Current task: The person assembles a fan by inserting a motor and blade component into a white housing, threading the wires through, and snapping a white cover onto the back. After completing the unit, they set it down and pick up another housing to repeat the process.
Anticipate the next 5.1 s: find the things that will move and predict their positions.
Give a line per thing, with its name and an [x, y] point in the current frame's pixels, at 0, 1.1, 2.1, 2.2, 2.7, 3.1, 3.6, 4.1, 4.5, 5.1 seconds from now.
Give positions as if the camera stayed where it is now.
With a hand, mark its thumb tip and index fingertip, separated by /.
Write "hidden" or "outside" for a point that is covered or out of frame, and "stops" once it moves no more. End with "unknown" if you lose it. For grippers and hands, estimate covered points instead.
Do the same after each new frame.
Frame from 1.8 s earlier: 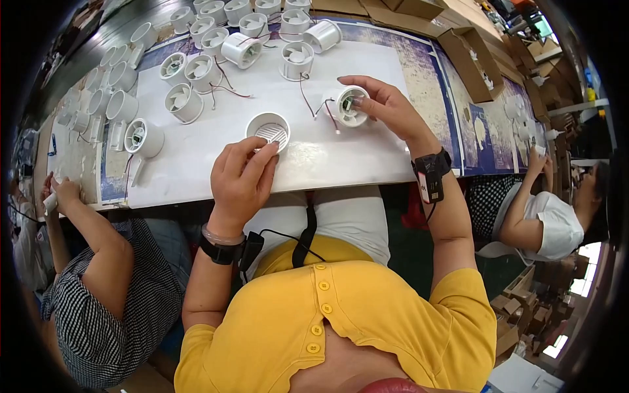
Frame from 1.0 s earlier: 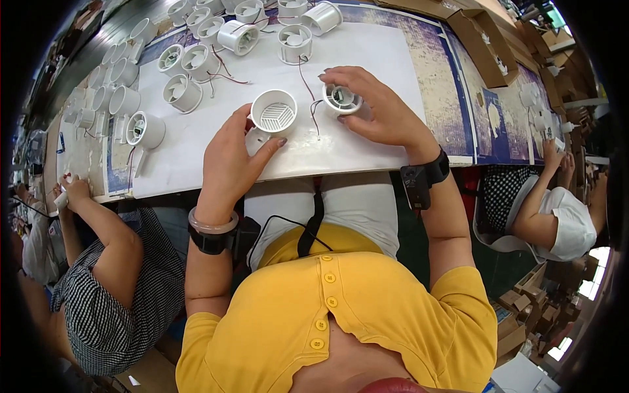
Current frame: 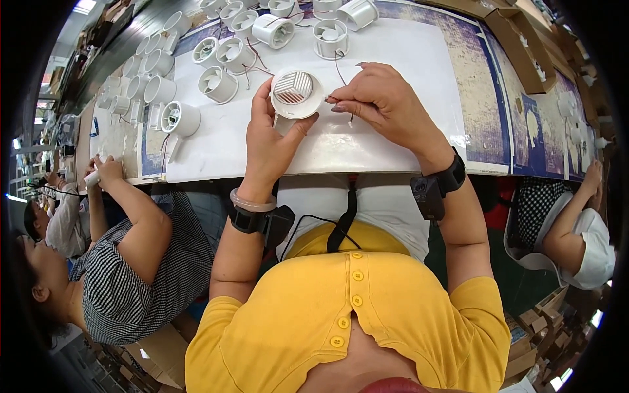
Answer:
white fan housing with grille and handle: [296, 94] [305, 94] [313, 93] [308, 92] [293, 95] [288, 92] [289, 88] [302, 90] stops
left hand: [312, 117]/[279, 82] [309, 118]/[285, 79] [301, 114]/[293, 76] [300, 116]/[291, 78] [298, 120]/[264, 92] [294, 118]/[262, 91] [293, 113]/[266, 88] [302, 114]/[282, 83] [302, 120]/[289, 81] [305, 120]/[293, 83]
right hand: [344, 108]/[338, 98] [332, 111]/[329, 108] [356, 118]/[356, 94] [346, 118]/[349, 93] [333, 107]/[334, 91] [337, 103]/[333, 85] [334, 97]/[330, 86] [333, 106]/[326, 94] [334, 114]/[324, 105] [329, 108]/[326, 102]

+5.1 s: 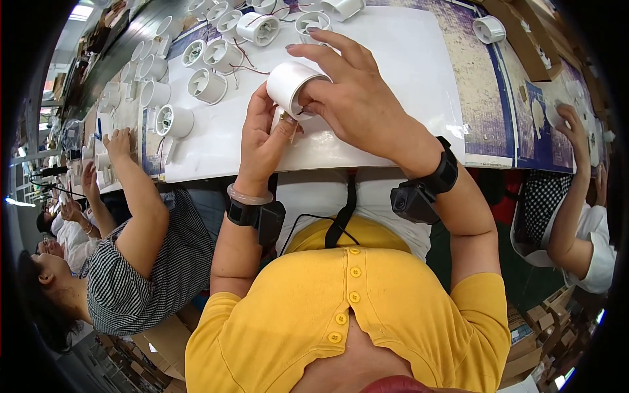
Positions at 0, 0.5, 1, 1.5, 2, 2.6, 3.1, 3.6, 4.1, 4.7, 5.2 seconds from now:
white fan housing with grille and handle: [292, 87] [291, 92] [288, 93] [314, 85] [315, 84] [320, 86] [324, 90] [324, 88] [323, 91] [316, 91] [317, 87]
left hand: [292, 116]/[279, 79] [289, 119]/[279, 77] [288, 119]/[277, 77] [316, 118]/[296, 71] [318, 115]/[297, 67] [322, 116]/[301, 66] [323, 118]/[305, 72] [323, 120]/[304, 71] [320, 119]/[298, 76] [310, 115]/[298, 76] [316, 113]/[302, 74]
right hand: [314, 103]/[309, 97] [310, 105]/[299, 102] [310, 115]/[301, 111] [335, 111]/[328, 107] [337, 106]/[330, 103] [341, 107]/[332, 103] [365, 122]/[357, 87] [369, 116]/[363, 77] [360, 125]/[367, 82] [347, 120]/[339, 97] [346, 122]/[333, 106]

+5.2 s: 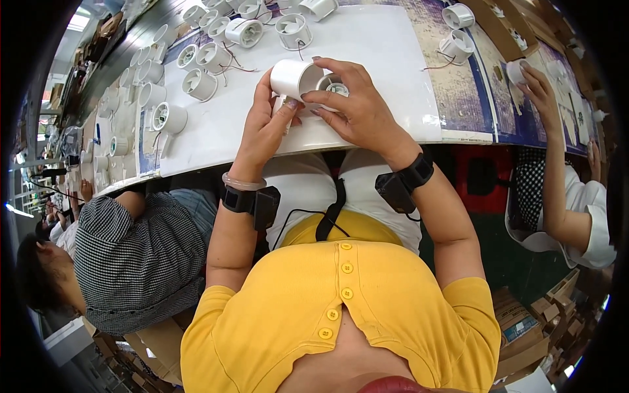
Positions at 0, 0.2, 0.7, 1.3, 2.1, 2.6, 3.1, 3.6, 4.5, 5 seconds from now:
white fan housing with grille and handle: [296, 80] [292, 80] [290, 82] [321, 96] [316, 97] [316, 99] [327, 95] [326, 57] [337, 57] [335, 68]
white fan motor and blade unit with wires: [334, 92] [330, 97] [326, 84] [332, 77] [316, 74] [317, 81] [331, 76] [326, 30] hidden hidden
left hand: [295, 102]/[282, 69] [293, 102]/[279, 70] [297, 103]/[282, 74] [307, 104]/[306, 86] [309, 110]/[303, 105] [311, 125]/[308, 120] [306, 109]/[311, 106] [287, 28]/[333, 30] [314, 26]/[343, 37] [310, 33]/[335, 33]
right hand: [323, 109]/[308, 93] [320, 109]/[313, 79] [333, 101]/[313, 61] [329, 97]/[305, 60] [321, 94]/[297, 70] [325, 100]/[297, 78] [334, 102]/[311, 65] [327, 45]/[309, 22] [331, 26]/[313, 26] [330, 35]/[312, 32]

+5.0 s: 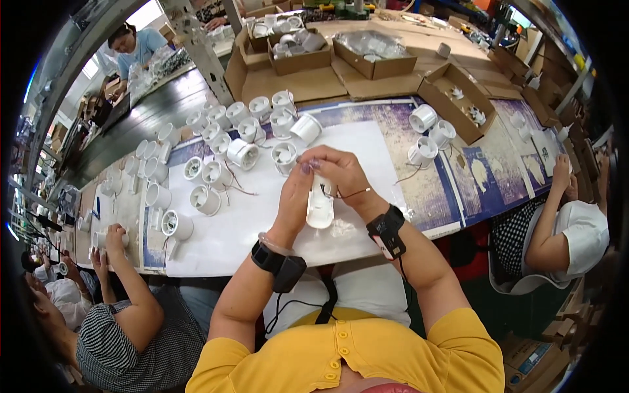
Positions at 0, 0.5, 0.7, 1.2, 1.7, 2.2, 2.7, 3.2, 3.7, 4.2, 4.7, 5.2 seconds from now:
white fan housing with grille and handle: [321, 194] [324, 191] [324, 193] [323, 193] [319, 194] [320, 196] [304, 192] stops
left hand: [300, 163]/[319, 158] [303, 164]/[322, 157] [303, 165]/[322, 157] [301, 164]/[321, 162] [299, 167]/[318, 162] [302, 169]/[319, 166] [287, 163]/[304, 156] [283, 164]/[303, 159] [287, 165]/[303, 160] stops
right hand: [316, 165]/[302, 161] [317, 160]/[303, 160] [317, 162]/[302, 162] [316, 160]/[302, 161] [312, 162]/[299, 164] [312, 165]/[298, 166] [303, 158]/[290, 159] stops

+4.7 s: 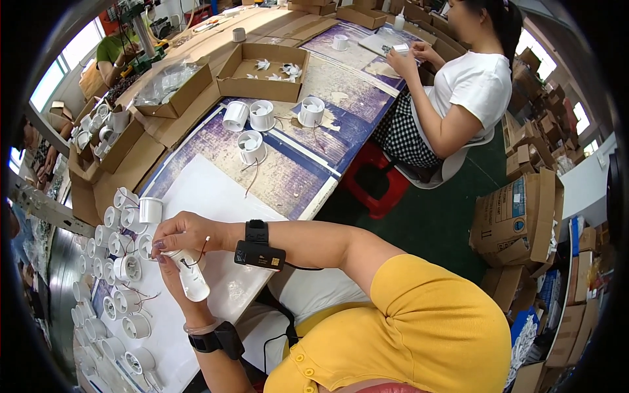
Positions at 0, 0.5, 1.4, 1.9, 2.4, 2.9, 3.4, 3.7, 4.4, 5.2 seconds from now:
white fan housing with grille and handle: [187, 265] [189, 265] [193, 266] [193, 265] [193, 260] [195, 261] [195, 262] [202, 285] [204, 279] [214, 289]
white fan motor and blade unit with wires: hidden hidden [181, 249] [183, 251] [181, 245] [184, 247] [185, 247] [192, 274] [194, 269] [205, 280]
left hand: [155, 257]/[167, 236] [157, 257]/[169, 236] [158, 260]/[175, 240] [160, 262]/[176, 239] [157, 262]/[173, 235] [165, 264]/[176, 233] [166, 264]/[181, 242] [173, 289]/[190, 266] [177, 288]/[191, 263] [185, 293]/[200, 269]
right hand: [159, 246]/[157, 254] [161, 245]/[157, 253] [174, 144]/[152, 173] [173, 198]/[176, 228] [299, 262]/[307, 290] [230, 190]/[228, 218] [226, 245]/[232, 257] [224, 244]/[229, 254] [224, 241]/[225, 246] [226, 246]/[231, 249]

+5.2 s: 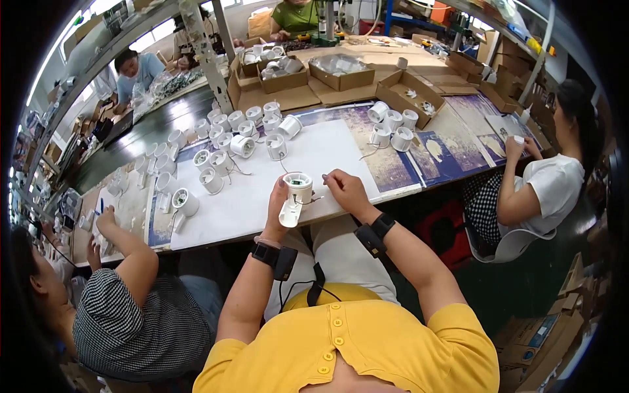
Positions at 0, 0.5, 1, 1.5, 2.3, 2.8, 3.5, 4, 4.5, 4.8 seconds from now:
white fan housing with grille and handle: [298, 192] [310, 181] [315, 183] [301, 171] [294, 170] [293, 170] [299, 169] [307, 179] [316, 182] [313, 181]
white fan motor and blade unit with wires: [298, 181] [310, 167] [304, 162] [298, 158] [291, 158] [289, 158] [296, 157] hidden hidden hidden
left hand: [279, 176]/[299, 174] [289, 164]/[310, 164] [296, 164]/[307, 164] [289, 157]/[289, 151] [280, 158]/[282, 150] [277, 160]/[278, 147] [282, 163]/[287, 151] [323, 192]/[312, 159] [328, 196]/[319, 170] [324, 193]/[317, 169]
right hand: [329, 173]/[328, 180] [304, 153]/[297, 152] [303, 157]/[299, 154] [315, 178]/[317, 176] [310, 180]/[311, 178] [305, 169]/[308, 174] [305, 168]/[305, 173] [312, 163]/[313, 171] [318, 155]/[317, 165] [331, 154]/[321, 159]

